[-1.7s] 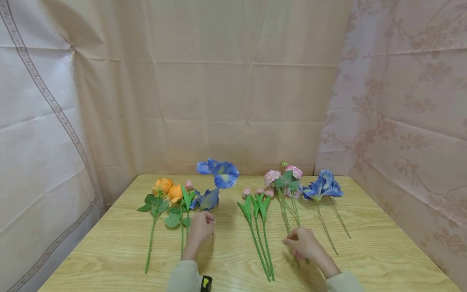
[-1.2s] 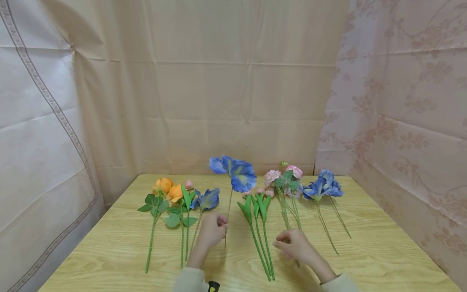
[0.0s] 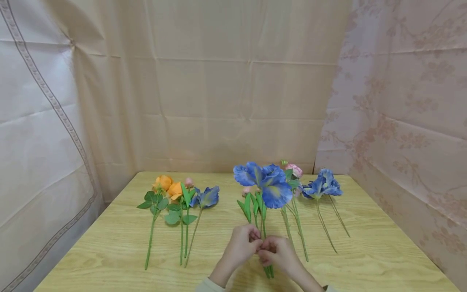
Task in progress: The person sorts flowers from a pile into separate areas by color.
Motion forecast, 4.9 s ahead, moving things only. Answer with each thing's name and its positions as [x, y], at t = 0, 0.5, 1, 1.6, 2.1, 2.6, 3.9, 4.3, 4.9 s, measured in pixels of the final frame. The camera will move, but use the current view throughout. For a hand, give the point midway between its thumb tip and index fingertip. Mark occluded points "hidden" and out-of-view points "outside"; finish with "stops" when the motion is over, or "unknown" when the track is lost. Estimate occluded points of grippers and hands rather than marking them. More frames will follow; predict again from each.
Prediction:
blue iris: [263, 187] [269, 179] [326, 152] [323, 178] [325, 186] hidden [329, 187] stops
left hand: [262, 241] [264, 243] [266, 245] [268, 250] [268, 251] [268, 252] [238, 230] [205, 220] [157, 233]
right hand: [258, 251] [270, 238] [321, 209] [335, 224] [337, 233] unknown

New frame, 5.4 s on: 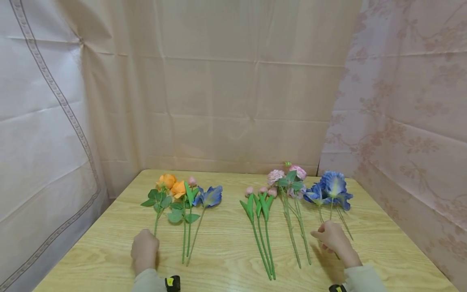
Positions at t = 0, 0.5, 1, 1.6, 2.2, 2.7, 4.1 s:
orange rose with leaves: [160, 201] [165, 193] [165, 170] [178, 162] [201, 163] [222, 166] [240, 174]
left hand: [153, 244] [157, 240] [166, 226] [193, 223] [215, 228] [231, 235] [247, 240]
right hand: [316, 235] [314, 239] [310, 238] [299, 240] [283, 240] [270, 239] [244, 252]

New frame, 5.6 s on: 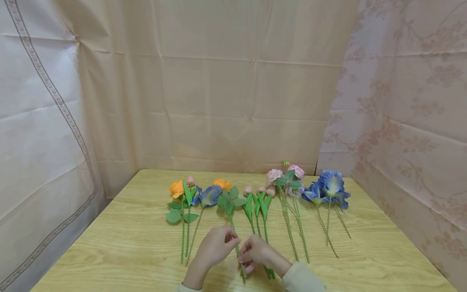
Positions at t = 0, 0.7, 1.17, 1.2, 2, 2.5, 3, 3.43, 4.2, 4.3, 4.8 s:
blue iris: [207, 200] [207, 200] [207, 200] [207, 200] [207, 200] [206, 200] [205, 189] [205, 175] [223, 175] [226, 175] [237, 177]
left hand: [241, 241] [241, 242] [230, 233] [228, 232] [198, 230] [193, 233] [193, 230] [200, 225] [225, 232] [229, 233] [242, 234]
right hand: [239, 260] [241, 261] [240, 261] [240, 261] [240, 262] [240, 264] [241, 262] [240, 255] [238, 241] [237, 242] [238, 245]

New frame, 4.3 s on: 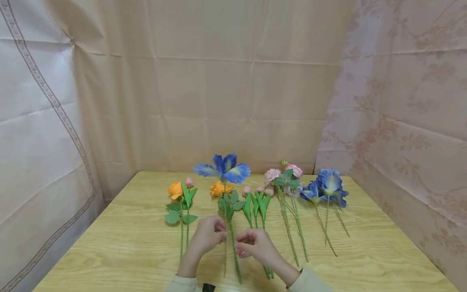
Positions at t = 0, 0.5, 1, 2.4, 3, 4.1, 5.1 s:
blue iris: [223, 176] [235, 178] [240, 178] [314, 183] stops
left hand: [227, 233] [240, 234] [245, 235] [247, 241] [248, 242] [205, 224] [179, 242]
right hand: [236, 242] [237, 246] [243, 244] [328, 229] [323, 229] [309, 222] [304, 226]

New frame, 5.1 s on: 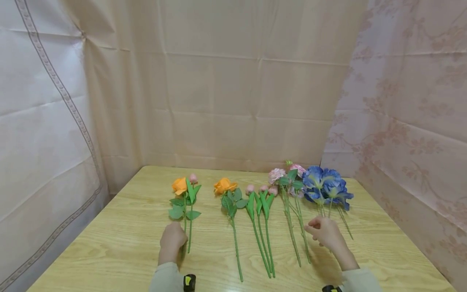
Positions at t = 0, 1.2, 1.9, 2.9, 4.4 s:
orange rose with leaves: [182, 204] [185, 176] [213, 173] [232, 183] [236, 210]
left hand: [182, 238] [195, 221] [225, 227] [244, 239] [240, 236]
right hand: [307, 227] [293, 229] [261, 233] [243, 247] [238, 252]

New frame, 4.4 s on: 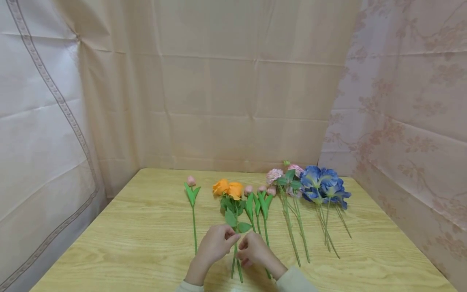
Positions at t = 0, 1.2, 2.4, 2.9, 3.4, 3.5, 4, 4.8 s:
pink tulip: [193, 202] [193, 202] [190, 203] [192, 193] [200, 182] [204, 181] [224, 180] [235, 180]
left hand: [240, 238] [197, 226] [192, 234] [192, 233] [201, 224] [205, 224] [225, 229] [238, 230]
right hand: [238, 254] [237, 256] [236, 256] [237, 255] [238, 250] [238, 249] [237, 242] [237, 247]

